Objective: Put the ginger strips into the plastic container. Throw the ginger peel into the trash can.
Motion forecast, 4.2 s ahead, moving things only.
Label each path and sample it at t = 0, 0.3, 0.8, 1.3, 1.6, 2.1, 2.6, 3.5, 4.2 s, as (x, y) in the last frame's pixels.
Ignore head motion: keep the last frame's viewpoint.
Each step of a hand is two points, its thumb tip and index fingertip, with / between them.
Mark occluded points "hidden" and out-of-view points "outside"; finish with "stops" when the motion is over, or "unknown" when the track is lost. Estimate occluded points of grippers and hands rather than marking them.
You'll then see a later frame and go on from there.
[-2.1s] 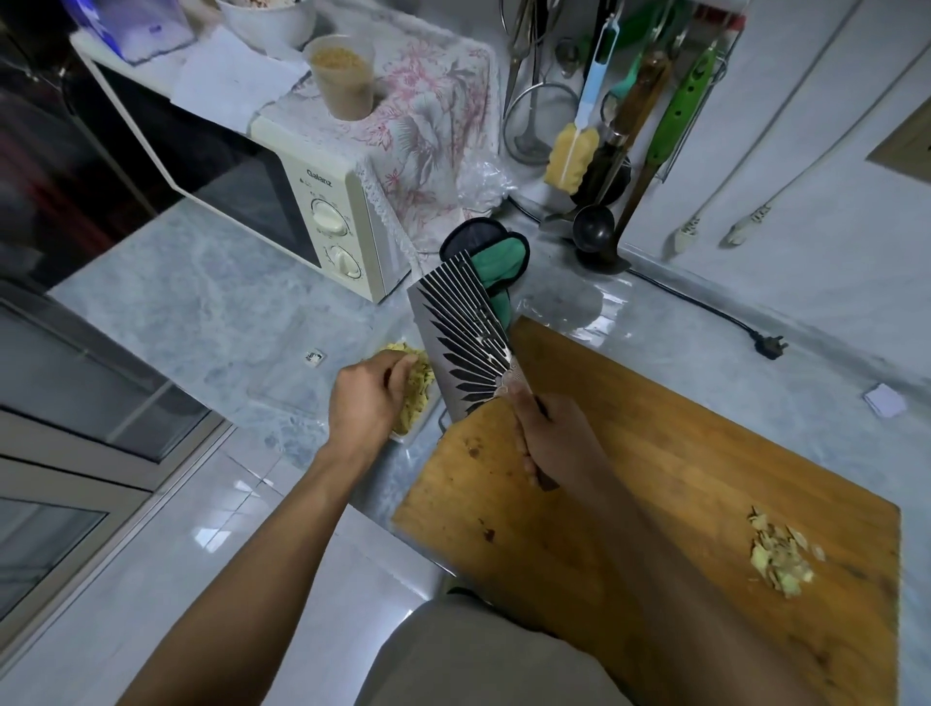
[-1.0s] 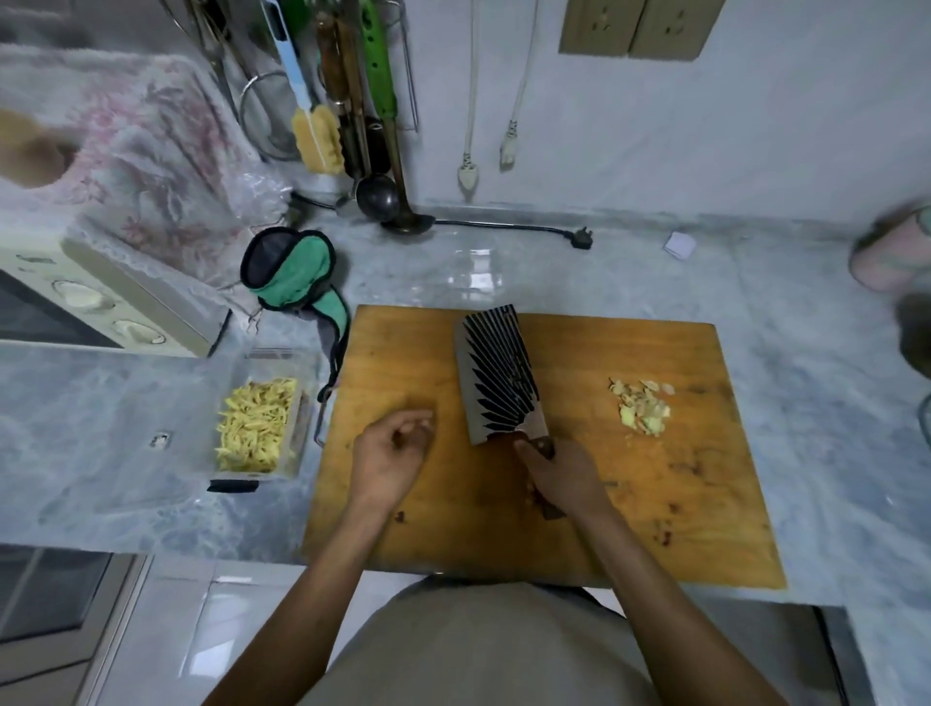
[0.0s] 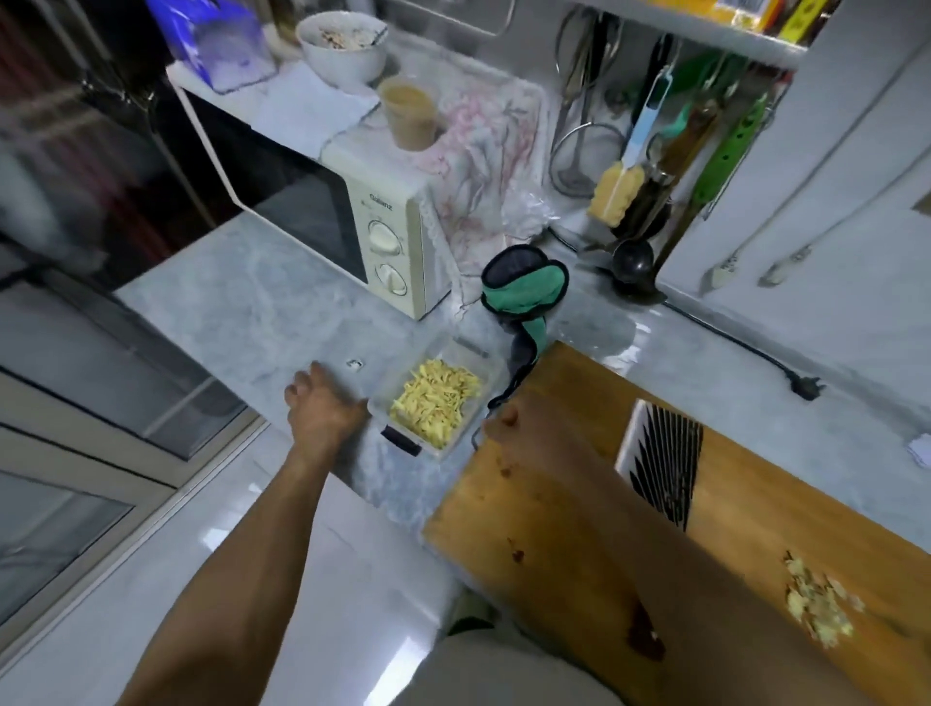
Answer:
clear plastic container with black clips: (436, 399) (436, 399) (436, 399) (444, 394) (428, 405) (462, 408) (528, 441) (589, 434) (713, 368)
clear plastic lid with small sticker: (354, 365) (352, 360) (417, 373) (434, 384) (427, 393) (464, 401) (529, 434) (594, 425) (723, 353)
left hand: (371, 403)/(315, 371) (378, 393)/(311, 358) (442, 413)/(377, 355) (453, 436)/(398, 360) (410, 407)/(385, 416) (400, 399)/(403, 395) (469, 415)/(469, 407) (557, 417)/(552, 405) (695, 354)/(688, 353)
right hand: (485, 415)/(500, 435) (460, 403)/(475, 427) (477, 438)/(471, 444) (484, 359)/(496, 375) (481, 388)/(489, 384) (523, 402)/(542, 419) (589, 453)/(599, 469) (659, 469)/(668, 489) (816, 469)/(803, 497)

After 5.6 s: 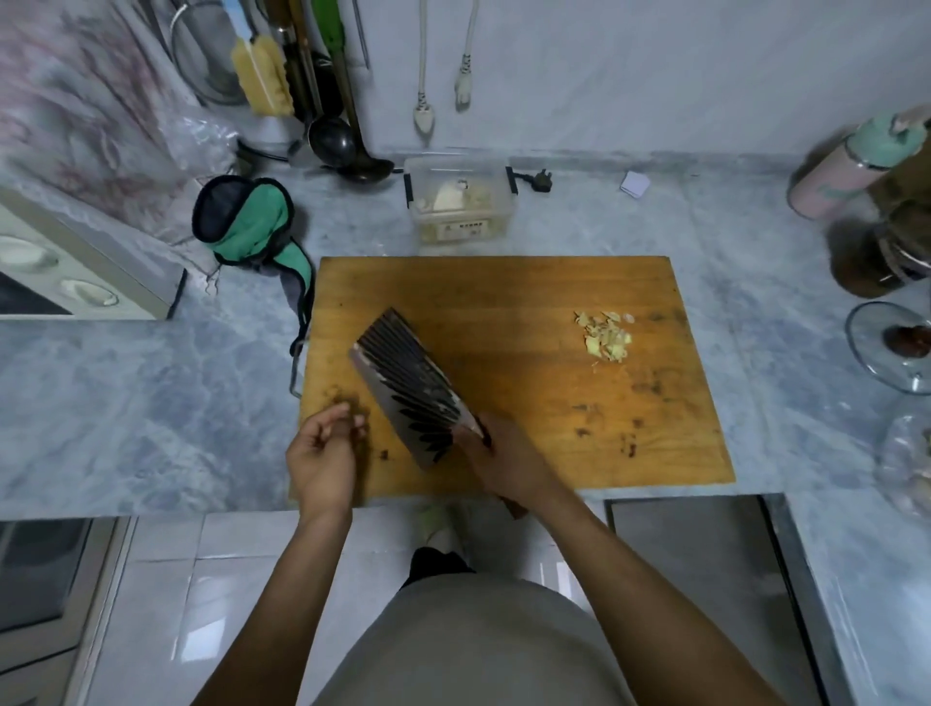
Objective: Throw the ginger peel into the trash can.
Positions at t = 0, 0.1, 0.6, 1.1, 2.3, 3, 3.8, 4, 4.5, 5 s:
cleaver with black striped blade: (422, 396) (483, 392) (519, 438) (717, 313) (706, 320) (661, 347) (713, 359) (698, 348) (706, 351) (698, 383)
pile of ginger peel: (605, 336) (605, 336) (605, 336) (605, 336) (605, 336) (610, 344) (616, 352) (620, 355) (631, 361) (644, 368)
left hand: (345, 415)/(351, 408) (362, 430)/(369, 422) (439, 432)/(443, 425) (527, 367)/(522, 357) (525, 353)/(493, 345) (520, 351)/(498, 342) (611, 310)/(578, 298) (631, 311)/(605, 312) (654, 315)/(676, 318) (619, 314)/(638, 326)
right hand: (457, 425)/(471, 450) (511, 419)/(515, 437) (537, 454)/(542, 474) (720, 368)/(719, 367) (686, 367)/(683, 359) (662, 384)/(663, 399) (686, 405)/(679, 437) (665, 399)/(657, 425) (671, 405)/(655, 442) (678, 426)/(661, 455)

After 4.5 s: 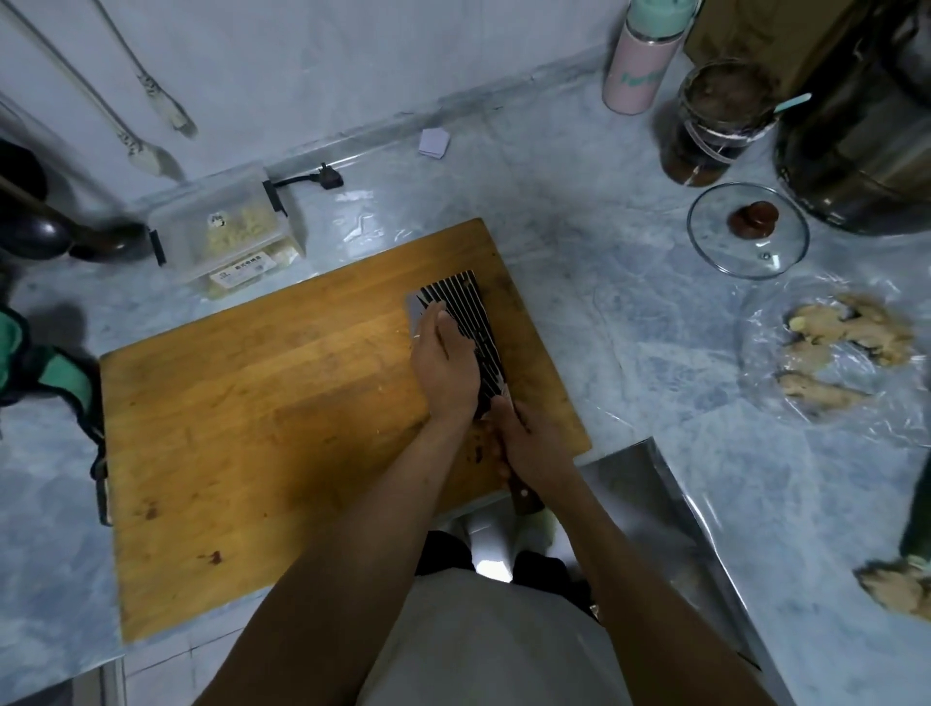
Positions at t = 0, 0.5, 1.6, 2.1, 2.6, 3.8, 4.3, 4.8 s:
cleaver with black striped blade: (477, 346) (469, 386) outside outside outside outside outside outside
pile of ginger peel: (451, 358) (460, 363) hidden hidden hidden (593, 647) stops
left hand: (440, 310)/(462, 307) (389, 329)/(419, 333) outside outside (627, 673)/(630, 669) outside outside outside
right hand: (498, 396)/(497, 438) (498, 423)/(487, 462) outside outside outside outside outside outside

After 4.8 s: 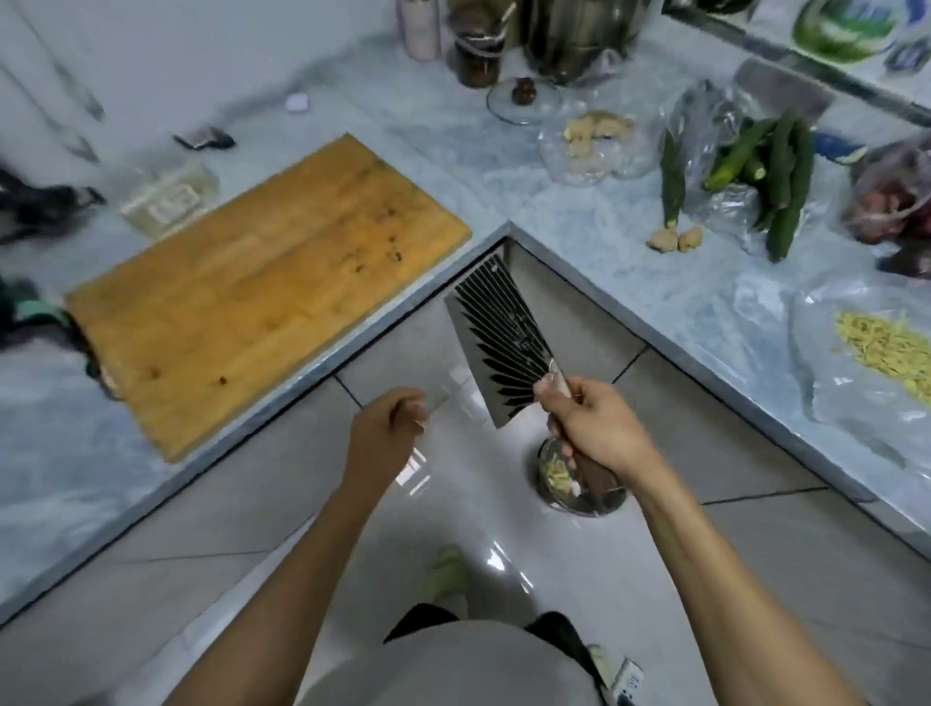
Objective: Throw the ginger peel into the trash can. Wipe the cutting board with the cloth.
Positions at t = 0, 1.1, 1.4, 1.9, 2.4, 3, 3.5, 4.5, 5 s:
cleaver with black striped blade: (509, 349) (426, 149) (425, 167) stops
green and dark gray cloth: (29, 317) (29, 317) (29, 317) (29, 317) (29, 317) outside (157, 310) (151, 304) (233, 226)
left hand: (411, 410)/(425, 404) (351, 169)/(362, 165) (365, 160)/(376, 153) (272, 188)/(279, 185) (8, 324)/(27, 320) outside (118, 331)/(116, 315) (58, 377)/(53, 361) (158, 320)/(148, 298)
right hand: (538, 380)/(552, 410) (450, 142)/(465, 157) (445, 158)/(457, 177) (336, 138)/(348, 142) (112, 219)/(120, 223) (99, 237)/(121, 237) (102, 285)/(105, 255) (153, 294)/(137, 286) (233, 218)/(229, 205)

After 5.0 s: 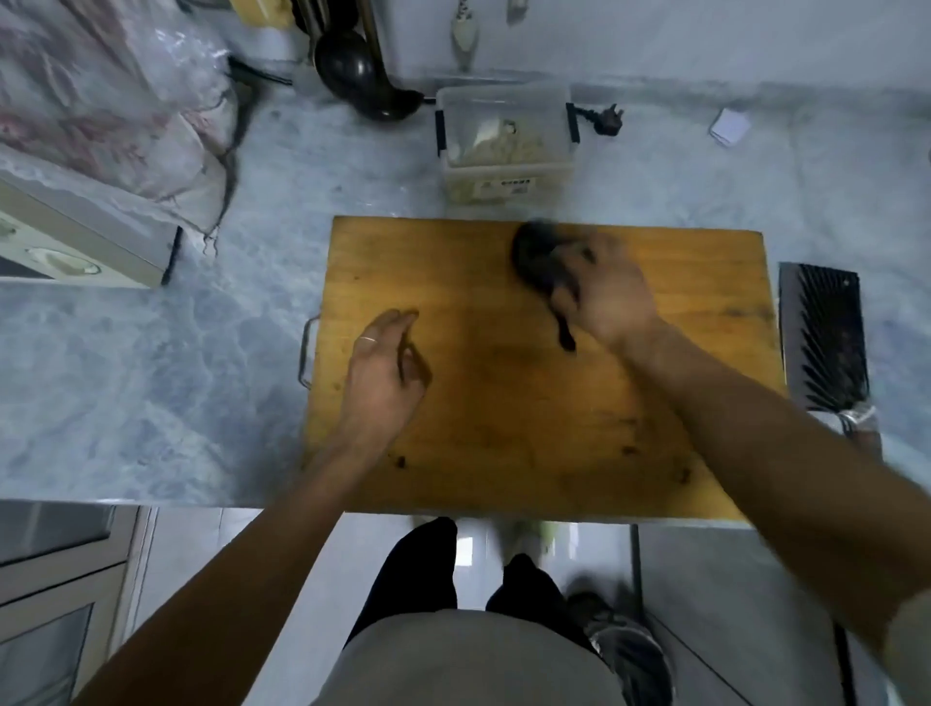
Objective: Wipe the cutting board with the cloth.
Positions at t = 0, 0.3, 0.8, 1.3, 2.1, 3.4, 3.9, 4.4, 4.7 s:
clear plastic container with black clips: (506, 148) (506, 148) (506, 148) (506, 148) (506, 148) (502, 144) (499, 160) (597, 98) (634, 105)
clear plastic lid with small sticker: (506, 127) (506, 127) (506, 127) (506, 127) (506, 127) (501, 122) (501, 143) (607, 69) (648, 77)
green and dark gray cloth: (544, 265) (520, 432) (660, 423) (747, 368) (251, 473) (291, 184) (396, 161) (569, 173) (569, 173)
left hand: (402, 351)/(410, 313) (464, 342)/(465, 295) (564, 349)/(565, 304) (570, 397)/(570, 360) (206, 487)/(207, 432) (338, 214)/(303, 186) (427, 193)/(416, 182) (568, 215)/(563, 201) (549, 199)/(548, 193)
right hand: (557, 278)/(563, 249) (550, 454)/(527, 426) (676, 447)/(658, 416) (738, 407)/(744, 374) (292, 486)/(268, 463) (440, 164)/(456, 149) (558, 137)/(564, 168) (690, 78)/(677, 110) (730, 91)/(711, 124)

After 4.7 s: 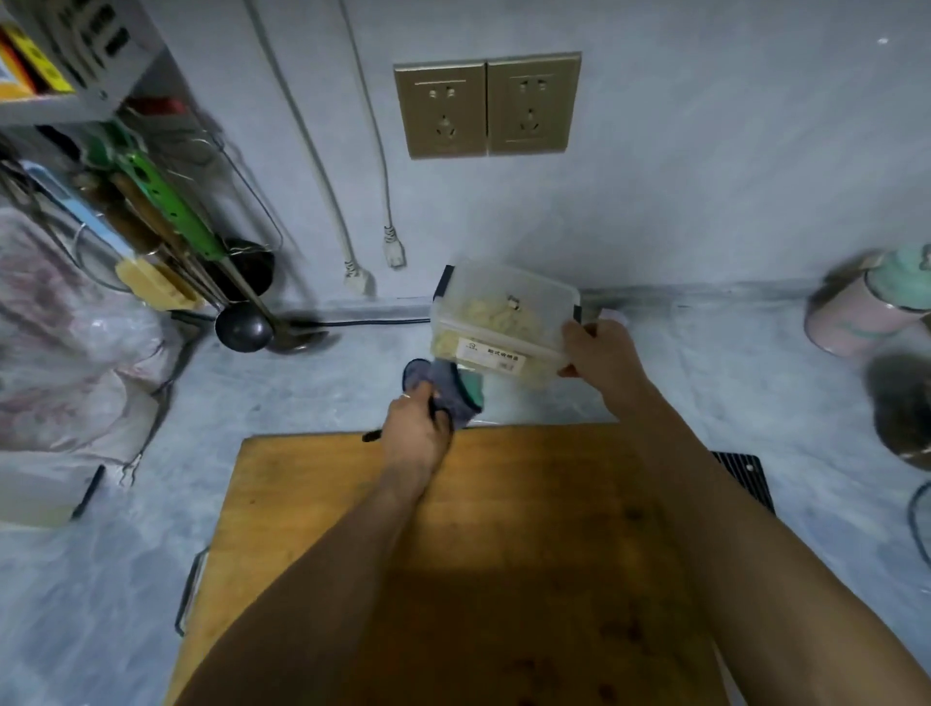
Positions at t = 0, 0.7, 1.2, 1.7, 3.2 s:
clear plastic container with black clips: (503, 325) (366, 347) (380, 377) stops
clear plastic lid with small sticker: (509, 304) (363, 325) (376, 364) stops
green and dark gray cloth: (444, 392) (477, 393) (511, 393) (592, 386) (140, 493)
left hand: (435, 410)/(436, 404) (278, 363)/(320, 375) (366, 391)/(336, 357) (507, 442)/(509, 408) (174, 485)/(170, 463)
right hand: (565, 321)/(560, 344) (416, 327)/(433, 352) (461, 397)/(489, 378) (559, 403)/(562, 391) (312, 497)/(308, 522)

